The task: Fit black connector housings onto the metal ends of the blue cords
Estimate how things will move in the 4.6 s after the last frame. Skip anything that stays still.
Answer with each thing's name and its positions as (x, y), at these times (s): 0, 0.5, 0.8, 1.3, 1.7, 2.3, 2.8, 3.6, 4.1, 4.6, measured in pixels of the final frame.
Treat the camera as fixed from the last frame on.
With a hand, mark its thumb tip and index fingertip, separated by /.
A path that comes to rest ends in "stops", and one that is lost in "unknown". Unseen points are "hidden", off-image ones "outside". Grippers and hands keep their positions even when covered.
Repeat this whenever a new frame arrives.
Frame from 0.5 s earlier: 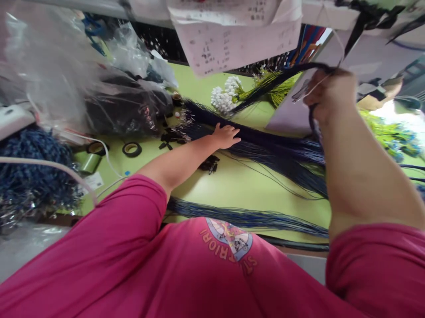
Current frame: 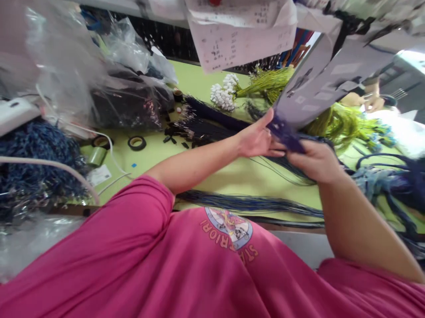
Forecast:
bundle of purple-blue cords with metal tips: (287, 135) (239, 192) (230, 189) (237, 187) (220, 190) stops
handful of black connector housings: hidden hidden hidden hidden (171, 142) (169, 141) (164, 147) (154, 177) (162, 172) (164, 174)
left hand: (279, 115)/(284, 132) (194, 142)/(193, 144) (180, 169)/(180, 168) (176, 208)/(182, 186) (174, 149)/(176, 138) (168, 145)/(171, 138) (165, 148)/(168, 146) (166, 169)/(167, 170) (169, 177)/(172, 173) (171, 178)/(174, 175)
right hand: (294, 148)/(303, 153) (252, 190)/(255, 192) (247, 186)/(248, 186) (254, 190)/(253, 192) (224, 172)/(227, 162) (197, 155)/(203, 141) (177, 185)/(176, 187) (178, 174)/(176, 175) (178, 176)/(176, 180) (178, 179)/(178, 182)

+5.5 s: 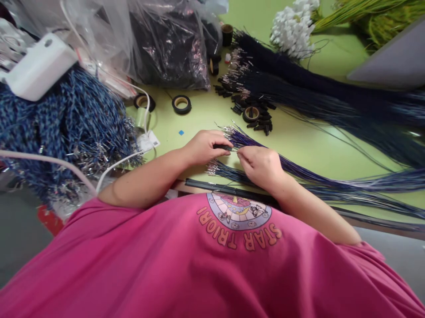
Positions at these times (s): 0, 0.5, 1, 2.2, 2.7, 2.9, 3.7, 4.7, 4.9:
handful of black connector housings: (222, 147) (222, 148) (221, 148) (216, 140) (216, 141) (216, 142) (216, 142) (219, 146) (215, 146)
right hand: (241, 155)/(238, 161) (239, 157)/(238, 161) (238, 153)/(236, 158) (243, 149)/(237, 151) (249, 149)/(243, 152) (250, 150)/(244, 154) (248, 150)/(244, 158) (237, 155)/(230, 156) (235, 155)/(229, 154)

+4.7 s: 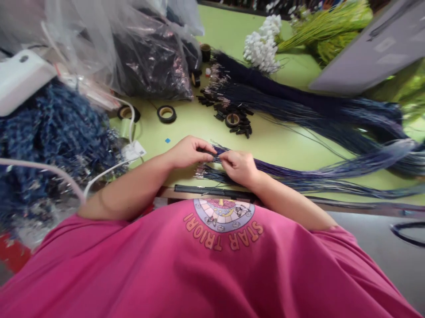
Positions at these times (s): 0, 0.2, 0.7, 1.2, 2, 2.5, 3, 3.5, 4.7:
handful of black connector housings: (203, 151) (199, 151) hidden hidden (190, 156) (191, 156) (197, 145) (200, 149) (198, 153)
blue cord with metal end: (218, 156) (222, 156) (250, 138) (252, 138) (256, 138) stops
blue cord with metal end: hidden hidden hidden hidden hidden (214, 155) (217, 152) (215, 162) (225, 156)
left hand: (211, 160)/(214, 155) (211, 158)/(214, 156) (213, 164)/(214, 163) (208, 148)/(205, 151) (210, 147)/(210, 148) (211, 150)/(213, 150) (210, 153)/(213, 147) (210, 157)/(214, 150) (203, 161)/(210, 158)
right hand: (220, 158)/(214, 159) (218, 158)/(213, 158) (246, 128)/(244, 137) unknown

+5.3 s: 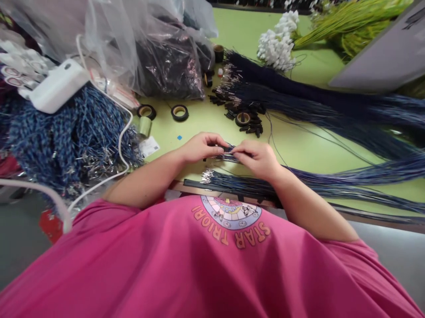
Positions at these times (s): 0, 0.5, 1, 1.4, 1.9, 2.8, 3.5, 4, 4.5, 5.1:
handful of black connector housings: (212, 150) (213, 150) (216, 149) (201, 151) (198, 151) (215, 150) (213, 148) (214, 150) (217, 154) (212, 150)
blue cord with metal end: (230, 152) (236, 150) (230, 155) (263, 144) (264, 135) stops
blue cord with metal end: hidden hidden hidden hidden hidden (231, 152) (231, 154) (229, 156) (226, 159) (235, 150)
left hand: (226, 153)/(227, 148) (226, 153)/(228, 148) (229, 158)/(230, 153) (212, 146)/(218, 133) (214, 141)/(216, 134) (222, 157)/(228, 149) (222, 156)/(223, 150) (223, 158)/(224, 154) (222, 161)/(225, 158) (217, 158)/(218, 155)
right hand: (236, 154)/(231, 155) (240, 152)/(239, 159) (234, 155)/(233, 162) (260, 132)/(260, 140) (221, 166)/(223, 168) (238, 153)/(232, 155) (239, 156)/(237, 160) (233, 158)/(231, 162) (229, 161)/(226, 166) (243, 150)/(240, 152)

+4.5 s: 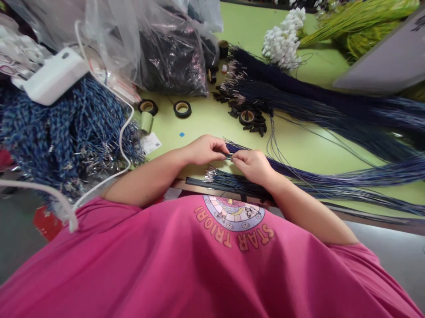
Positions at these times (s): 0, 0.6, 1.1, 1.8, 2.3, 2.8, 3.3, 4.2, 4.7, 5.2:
handful of black connector housings: (220, 152) (216, 148) (217, 147) (214, 148) (219, 150) (201, 144) (200, 152) (203, 151) (203, 152) (200, 150)
blue cord with metal end: (231, 157) (240, 149) (235, 150) (240, 152) (234, 155) (277, 136) stops
left hand: (226, 159)/(229, 157) (220, 156)/(222, 153) (226, 157)/(226, 150) (226, 153)/(227, 148) (229, 158)/(230, 152) (215, 133)/(213, 128) (221, 137)/(219, 136) (221, 141)/(225, 137) (222, 142)/(226, 139) (221, 145)/(222, 141)
right hand: (233, 159)/(229, 164) (247, 148)/(243, 151) (239, 151)/(235, 147) (243, 153)/(238, 155) (236, 155)/(234, 158) (280, 124)/(286, 133) (237, 170)/(238, 172) (239, 147)/(236, 152) (241, 148)/(236, 152) (240, 146)/(237, 147)

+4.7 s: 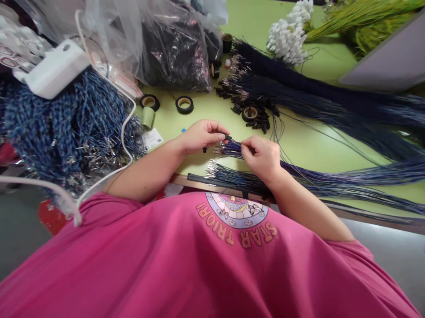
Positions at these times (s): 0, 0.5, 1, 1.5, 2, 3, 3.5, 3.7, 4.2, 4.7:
handful of black connector housings: (207, 148) (203, 147) (203, 149) (206, 152) (207, 153) hidden hidden hidden hidden (221, 138)
blue cord with metal end: (238, 143) (242, 141) (244, 137) (236, 144) (239, 144) (239, 146) (269, 136) (276, 134) stops
blue cord with metal end: hidden hidden hidden hidden hidden hidden hidden hidden (226, 158) (235, 143)
left hand: (226, 139)/(229, 135) (225, 142)/(225, 138) (225, 144)/(227, 140) (227, 145)/(229, 140) (227, 144)/(229, 138) (225, 141)/(230, 133) (212, 134)/(219, 124) (213, 133)/(217, 123) (208, 131)/(208, 127) (229, 131)/(223, 129)
right hand: (245, 145)/(240, 149) (244, 143)/(240, 144) (252, 142)/(247, 143) (242, 147)/(235, 144) (244, 147)/(239, 151) (242, 146)/(244, 152) (259, 140)/(260, 143) (232, 169)/(232, 173) (233, 164)/(227, 159) (240, 147)/(236, 152)

